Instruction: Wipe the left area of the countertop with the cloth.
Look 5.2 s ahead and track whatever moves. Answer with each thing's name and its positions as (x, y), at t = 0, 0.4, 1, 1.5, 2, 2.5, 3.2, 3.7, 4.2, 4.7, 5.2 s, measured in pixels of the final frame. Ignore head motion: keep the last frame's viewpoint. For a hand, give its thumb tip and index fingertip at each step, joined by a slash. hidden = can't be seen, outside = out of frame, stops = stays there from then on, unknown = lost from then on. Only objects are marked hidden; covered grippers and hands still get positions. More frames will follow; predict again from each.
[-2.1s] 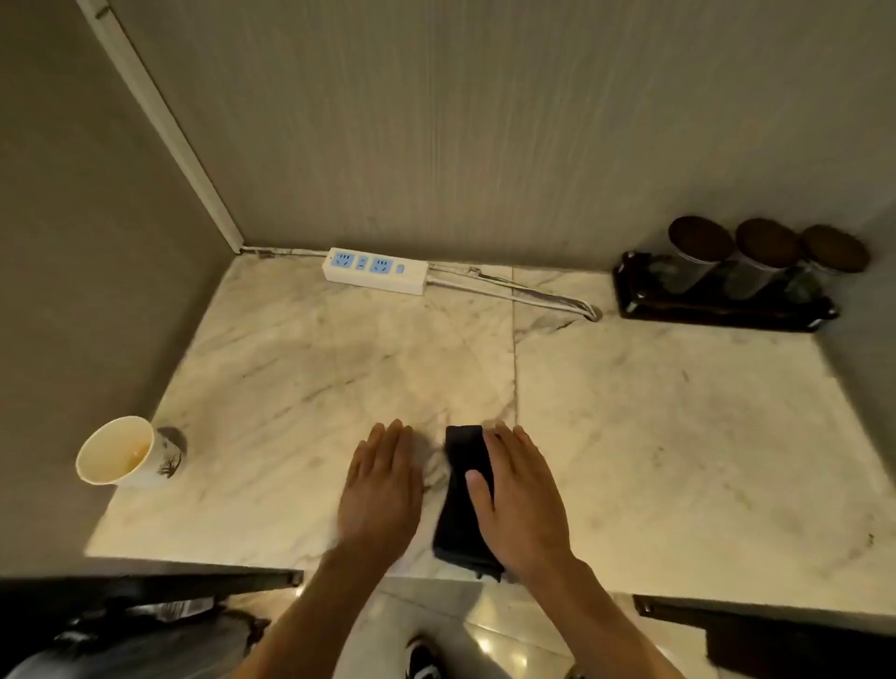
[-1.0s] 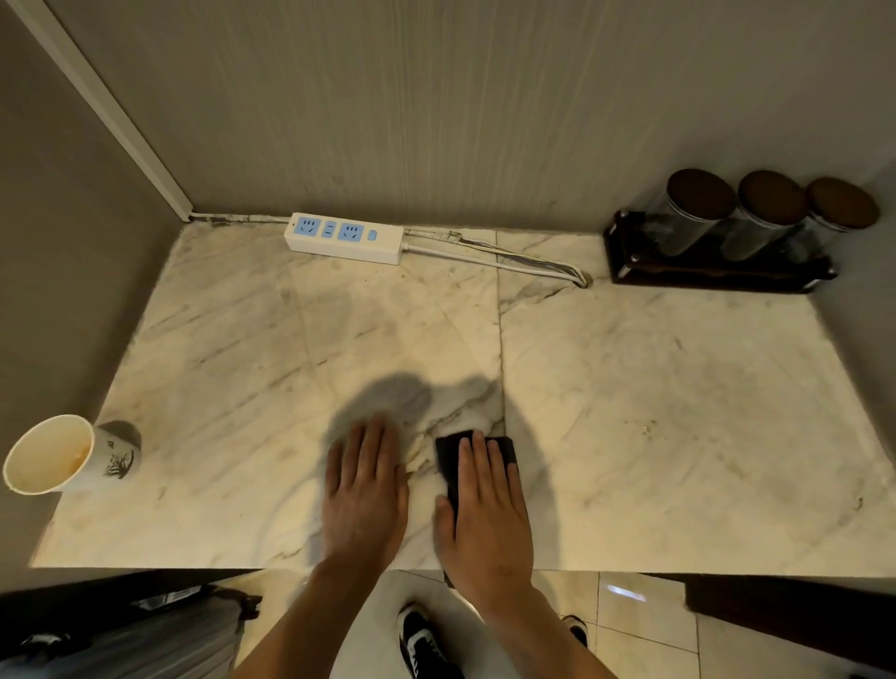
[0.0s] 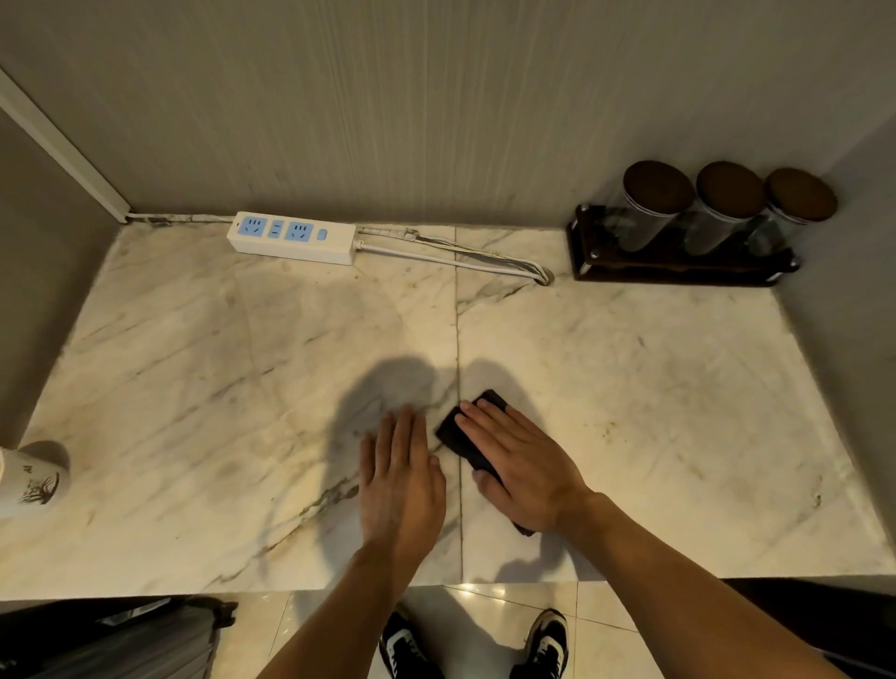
black folded cloth: (484, 451) (484, 401) (481, 338) (511, 318) (539, 364) (551, 439) (568, 504) (584, 470) (574, 408) (575, 335) (600, 328)
left hand: (430, 454)/(413, 419) (442, 450)/(416, 414) (443, 453)/(419, 414) (441, 455)/(420, 415) (442, 451)/(417, 414) (444, 448)/(418, 408) (496, 442)/(476, 404) (505, 444)/(482, 406) stops
right hand: (475, 462)/(463, 409) (476, 413)/(462, 364) (467, 347)/(461, 301) (495, 315)/(518, 282) (522, 364)/(558, 335) (532, 438)/(571, 408) (550, 512)/(558, 455) (571, 483)/(558, 428) (565, 416)/(552, 368) (557, 337)/(561, 294) (589, 319)/(618, 292)

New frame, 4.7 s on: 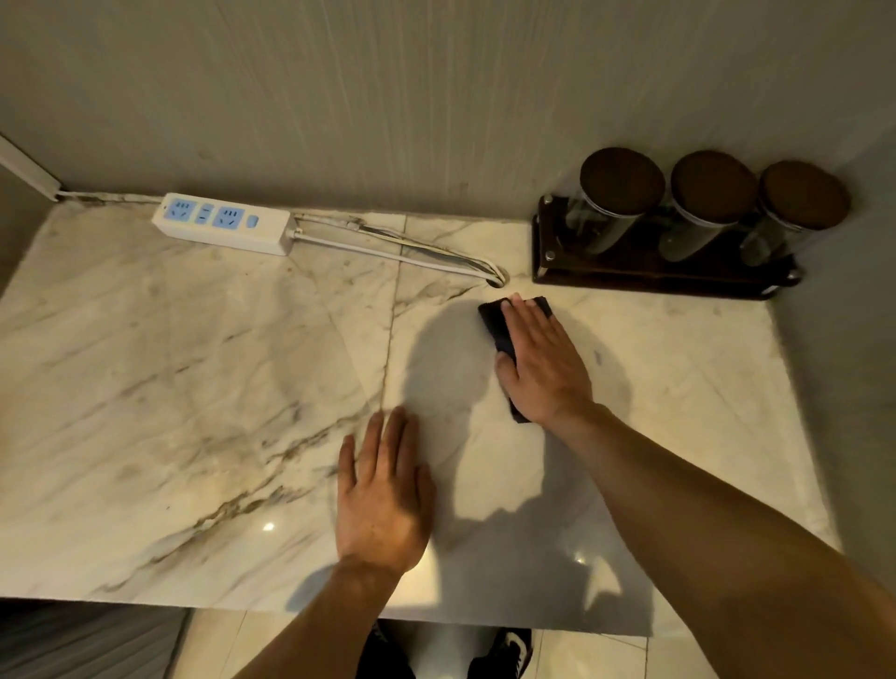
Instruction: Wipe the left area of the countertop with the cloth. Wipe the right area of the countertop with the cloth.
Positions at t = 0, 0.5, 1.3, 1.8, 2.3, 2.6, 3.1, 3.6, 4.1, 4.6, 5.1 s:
black folded cloth: (521, 347) (551, 340) (569, 423) (565, 501) (576, 553) (594, 556) (600, 516) (599, 449) (605, 396) (626, 344) (651, 360)
left hand: (420, 467)/(408, 421) (419, 469)/(407, 421) (420, 465)/(406, 417) (422, 464)/(407, 415) (456, 479)/(445, 434) (503, 476)/(482, 430) (515, 478)/(482, 429) stops
right hand: (500, 349)/(510, 299) (539, 329)/(576, 299) (551, 417)/(601, 395) (546, 495)/(595, 467) (552, 554)/(579, 497) (579, 569)/(575, 501) (590, 533)/(571, 470) (594, 464)/(575, 407) (592, 400)/(585, 346) (606, 338)/(626, 294) (633, 352)/(681, 327)

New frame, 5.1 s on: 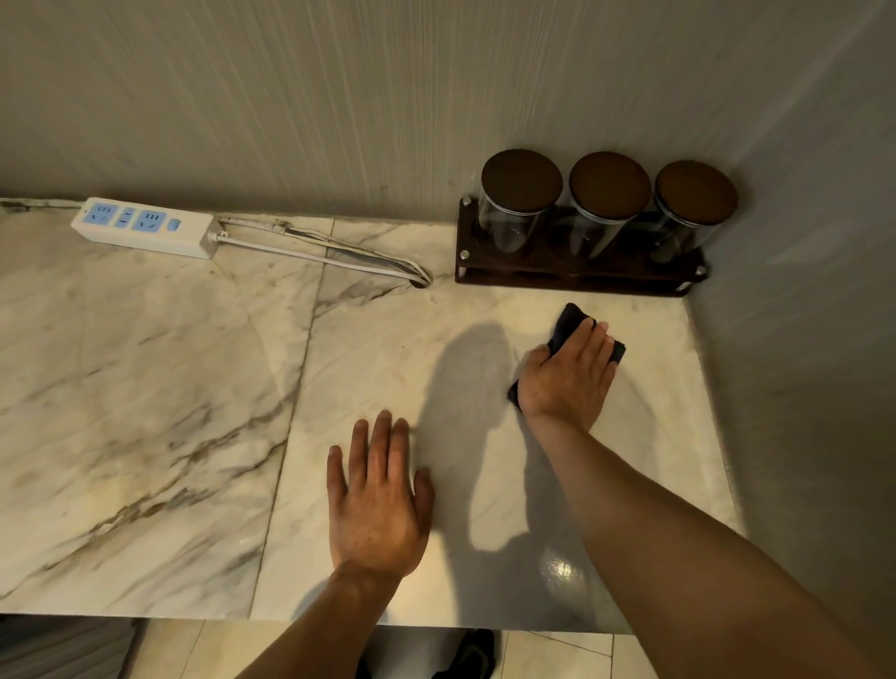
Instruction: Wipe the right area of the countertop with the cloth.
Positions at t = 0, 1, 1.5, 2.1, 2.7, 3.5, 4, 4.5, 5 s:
black folded cloth: (567, 356) (583, 487) (595, 539) (587, 494) (596, 405) (627, 340) (649, 356) (658, 399) (676, 490)
left hand: (421, 468)/(395, 424) (421, 472)/(397, 422) (421, 474)/(404, 431) (493, 470)/(468, 414) (491, 472)/(466, 427) (487, 472)/(463, 426) (488, 471)/(464, 423) (493, 467)/(467, 418) (493, 468)/(471, 412)
right hand: (549, 348)/(595, 323) (563, 479)/(616, 455) (564, 537)/(590, 474) (569, 514)/(563, 447) (577, 420)/(575, 360) (604, 334)/(631, 293) (627, 343)/(676, 320) (645, 388)/(690, 360) (666, 483)/(716, 455)

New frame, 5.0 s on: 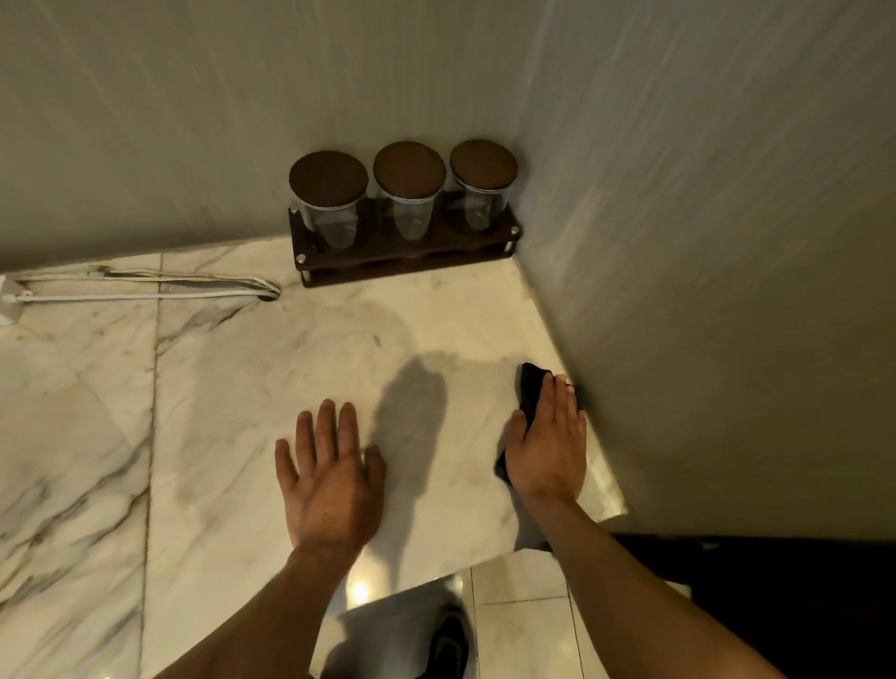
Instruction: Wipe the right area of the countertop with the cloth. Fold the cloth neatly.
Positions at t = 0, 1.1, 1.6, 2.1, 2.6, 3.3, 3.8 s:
black folded cloth: (535, 417) (576, 555) outside outside outside (32, 609) (54, 590)
left hand: (370, 446)/(341, 403) (425, 565)/(407, 505) (477, 581)/(481, 590) (390, 617)/(387, 614) (213, 671)/(228, 647) outside (11, 668)/outside
right hand: (526, 414)/(558, 378) (579, 540)/(603, 498) (562, 635)/(503, 663) (530, 610)/(448, 652) outside/(348, 654) (83, 538)/(77, 507) (74, 515)/(62, 505)

